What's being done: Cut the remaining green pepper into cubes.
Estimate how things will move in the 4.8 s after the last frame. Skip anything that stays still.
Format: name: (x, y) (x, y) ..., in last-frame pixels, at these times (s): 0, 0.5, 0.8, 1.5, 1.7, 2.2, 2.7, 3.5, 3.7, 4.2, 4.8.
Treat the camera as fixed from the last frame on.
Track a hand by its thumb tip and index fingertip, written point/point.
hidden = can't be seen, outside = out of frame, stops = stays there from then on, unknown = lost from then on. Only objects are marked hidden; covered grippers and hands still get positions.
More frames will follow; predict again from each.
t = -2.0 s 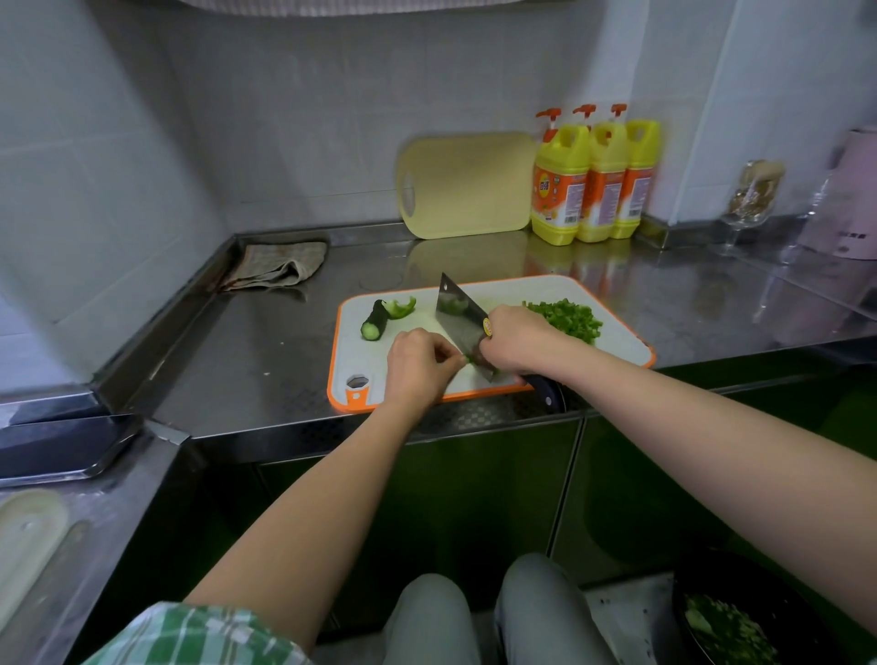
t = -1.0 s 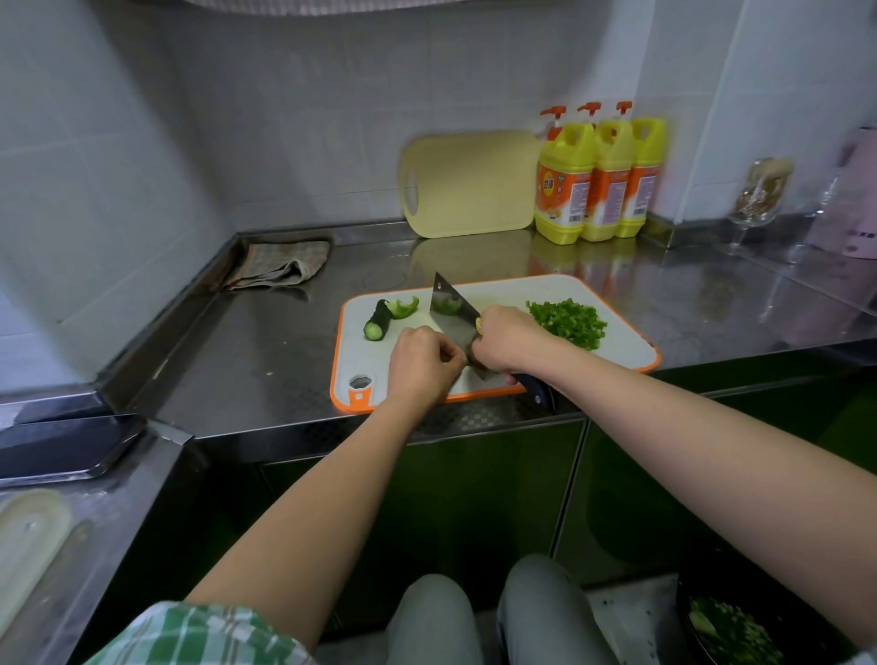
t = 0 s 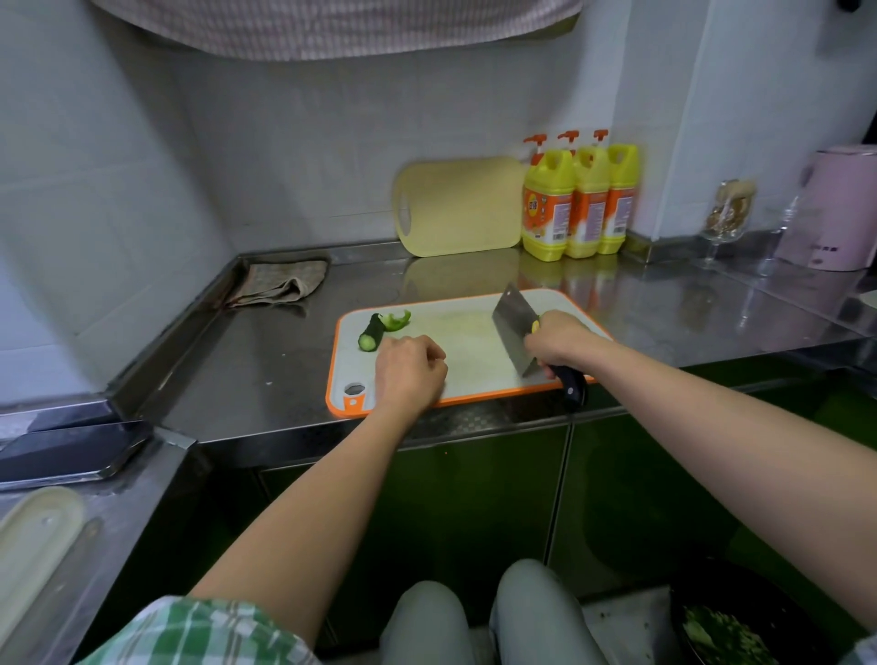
cleaver with black handle: (521, 333) (503, 320) (494, 316) (481, 322) (484, 327) (492, 338) (494, 318) (485, 340) (477, 341) (489, 324) (485, 335)
green pepper strips: (396, 322) (396, 322) (407, 315) (459, 321) (467, 354) (470, 355) (474, 357) (477, 364) stops
left hand: (433, 354)/(439, 351) (419, 343)/(423, 338) (414, 329)/(414, 316) (456, 336)/(462, 329) (466, 364)/(475, 353) (469, 355)/(458, 347) (466, 368)/(465, 367) (470, 360)/(469, 356) stops
right hand: (541, 344)/(536, 351) (521, 335)/(517, 340) (508, 337)/(505, 347) (503, 345)/(503, 353) (512, 353)/(510, 356) (517, 354)/(519, 370) (514, 329)/(517, 337) (513, 348)/(518, 355) (504, 354)/(507, 358) (505, 338)/(515, 347) (507, 347)/(513, 356)

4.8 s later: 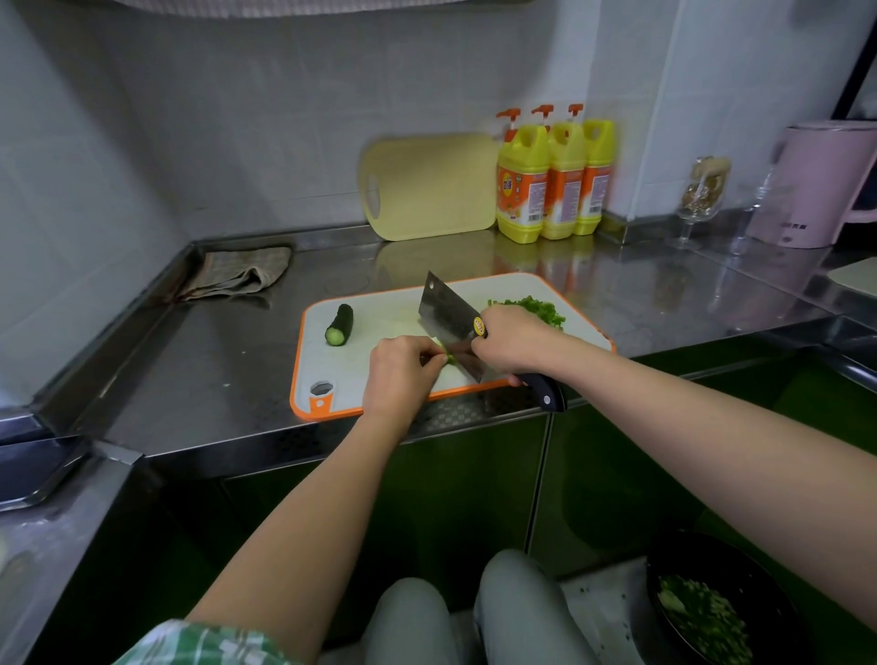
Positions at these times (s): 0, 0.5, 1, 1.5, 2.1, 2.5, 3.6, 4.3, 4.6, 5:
cleaver with black handle: (460, 326) (449, 324) (458, 307) (452, 319) (449, 328) (436, 310) (494, 289) (485, 314) (473, 327) (477, 323)
green pepper strips: (448, 359) (449, 358) (447, 359) (447, 357) (447, 358) (444, 357) (454, 343) (412, 329) (426, 338) (439, 352)
left hand: (444, 350)/(443, 348) (445, 352)/(443, 348) (441, 353)/(441, 351) (439, 350)/(438, 350) (440, 349)/(439, 346) (438, 349)/(437, 346) (447, 339)/(445, 337) (397, 328)/(396, 336) (417, 333)/(412, 342) (441, 359)/(429, 323)
right hand: (485, 338)/(491, 347) (479, 338)/(481, 347) (474, 324)/(485, 332) (475, 331)/(482, 341) (474, 341)/(482, 350) (457, 325)/(461, 331) (502, 302)/(503, 314) (508, 332)/(506, 339) (497, 346)/(499, 359) (497, 337)/(503, 351)

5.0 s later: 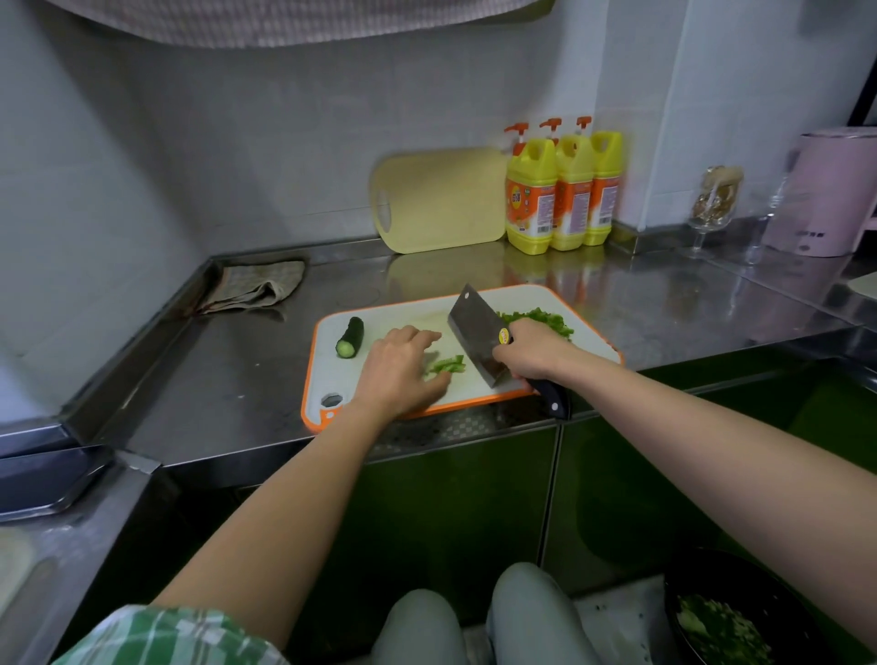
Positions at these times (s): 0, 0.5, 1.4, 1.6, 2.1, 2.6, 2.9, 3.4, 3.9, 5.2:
cleaver with black handle: (484, 336) (472, 321) (457, 332) (452, 331) (456, 335) (456, 326) (450, 337) (449, 337) (446, 325) (436, 336)
green pepper strips: (447, 365) (451, 364) (451, 370) (451, 368) (445, 368) (440, 369) (437, 370) (434, 372) stops
left hand: (449, 371)/(436, 335) (450, 366)/(444, 356) (449, 362)/(448, 353) (448, 362)/(447, 354) (449, 364)/(442, 360) (444, 373)/(438, 364) (443, 370)/(437, 365) (441, 375)/(434, 368) (439, 373)/(434, 368) (432, 374)/(426, 372)
right hand: (504, 350)/(510, 364) (497, 336)/(500, 345) (485, 340)/(488, 349) (476, 340)/(481, 348) (483, 353)/(486, 362) (478, 339)/(483, 349) (474, 355)/(476, 360) (473, 348)/(476, 355) (465, 340)/(469, 348) (461, 350)/(470, 358)

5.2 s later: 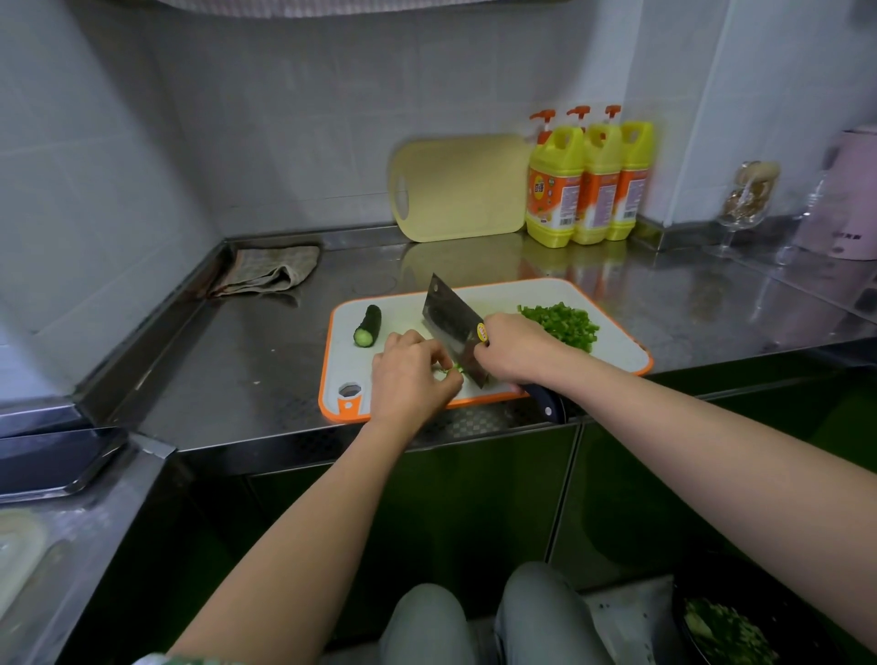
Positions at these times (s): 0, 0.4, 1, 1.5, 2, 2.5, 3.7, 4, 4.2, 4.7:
cleaver with black handle: (460, 328) (452, 323) (452, 332) (467, 316) (509, 330) (507, 330) (422, 337) (409, 344) (404, 343) (419, 345)
left hand: (454, 366)/(447, 365) (450, 363)/(446, 366) (444, 366)/(441, 370) (429, 352)/(437, 349) (438, 355)/(445, 352) (442, 356)/(446, 352) (409, 330)/(428, 335) (389, 330)/(412, 338) (387, 330)/(412, 337) (400, 333)/(414, 348)
right hand: (485, 344)/(496, 352) (477, 339)/(481, 344) (474, 351)/(481, 358) (489, 330)/(490, 339) (533, 343)/(534, 357) (536, 346)/(535, 357) (446, 337)/(422, 325) (452, 334)/(453, 317) (430, 334)/(423, 322) (440, 316)/(449, 308)

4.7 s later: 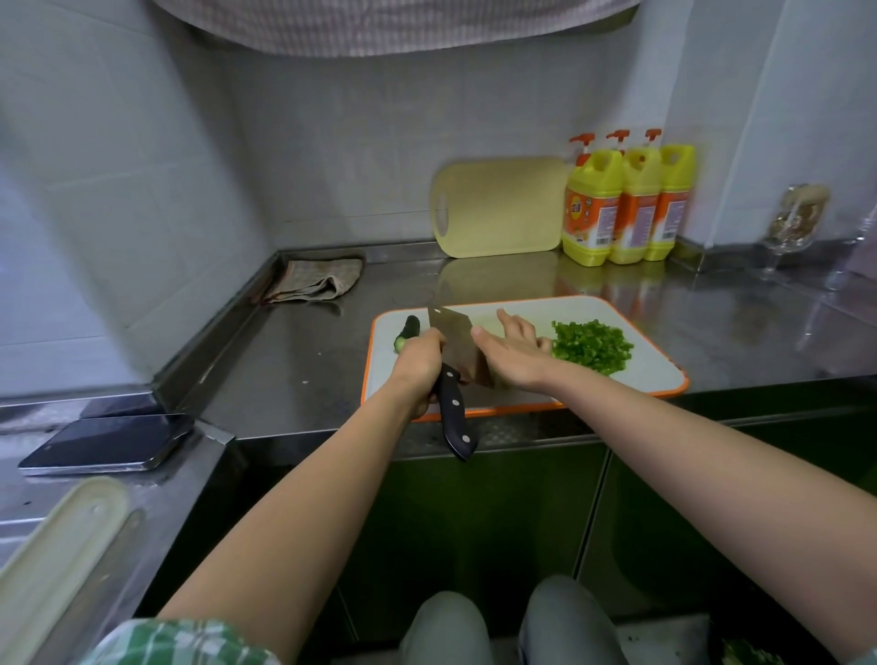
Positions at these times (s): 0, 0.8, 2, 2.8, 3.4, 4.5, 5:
cleaver with black handle: (456, 354) (533, 294) (492, 346) (531, 331) (537, 344) (508, 329) (503, 338)
green pepper strips: (479, 378) (479, 378) hidden (486, 365) (491, 364) (503, 372) (502, 372)
left hand: (438, 342)/(451, 356) (496, 322)/(508, 332) (447, 325)/(444, 328) (495, 361)/(485, 348) (480, 350)/(480, 339) (494, 364)/(501, 365) (491, 366)/(496, 366)
right hand: (477, 327)/(485, 320) (540, 309)/(545, 321) (508, 358)/(507, 365) (550, 341)/(551, 348) (555, 354)/(560, 373) (529, 346)/(532, 346) (525, 354)/(526, 352)

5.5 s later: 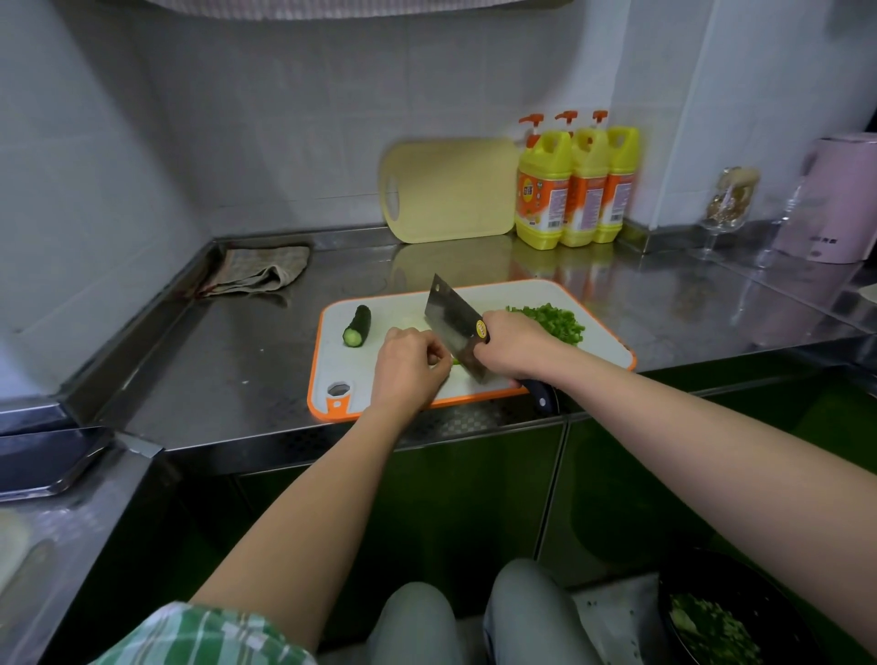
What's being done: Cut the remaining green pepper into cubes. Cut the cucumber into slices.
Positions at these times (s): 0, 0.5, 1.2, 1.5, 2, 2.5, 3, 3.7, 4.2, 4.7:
cleaver with black handle: (462, 326) (465, 315) (464, 317) (456, 327) (478, 319) (480, 334) (486, 332) (483, 321) (477, 322) (473, 322)
dark green cucumber piece: (358, 326) (358, 326) (358, 326) (358, 326) (358, 326) (358, 326) (358, 326) (361, 320) (436, 342) (444, 351)
left hand: (443, 350)/(442, 355) (447, 353)/(441, 354) (437, 356)/(441, 363) (434, 357)/(440, 367) (447, 359)/(450, 367) (419, 348)/(429, 348) (419, 346)/(426, 352) (378, 332)/(376, 337) (443, 340)/(433, 313) (444, 337)/(437, 348)
right hand: (484, 343)/(486, 343) (489, 335)/(488, 335) (486, 337)/(485, 336) (483, 346)/(479, 344) (502, 337)/(500, 339) (502, 359)/(502, 371) (511, 349)/(509, 353) (508, 332)/(507, 342) (503, 343)/(500, 344) (497, 349)/(493, 343)

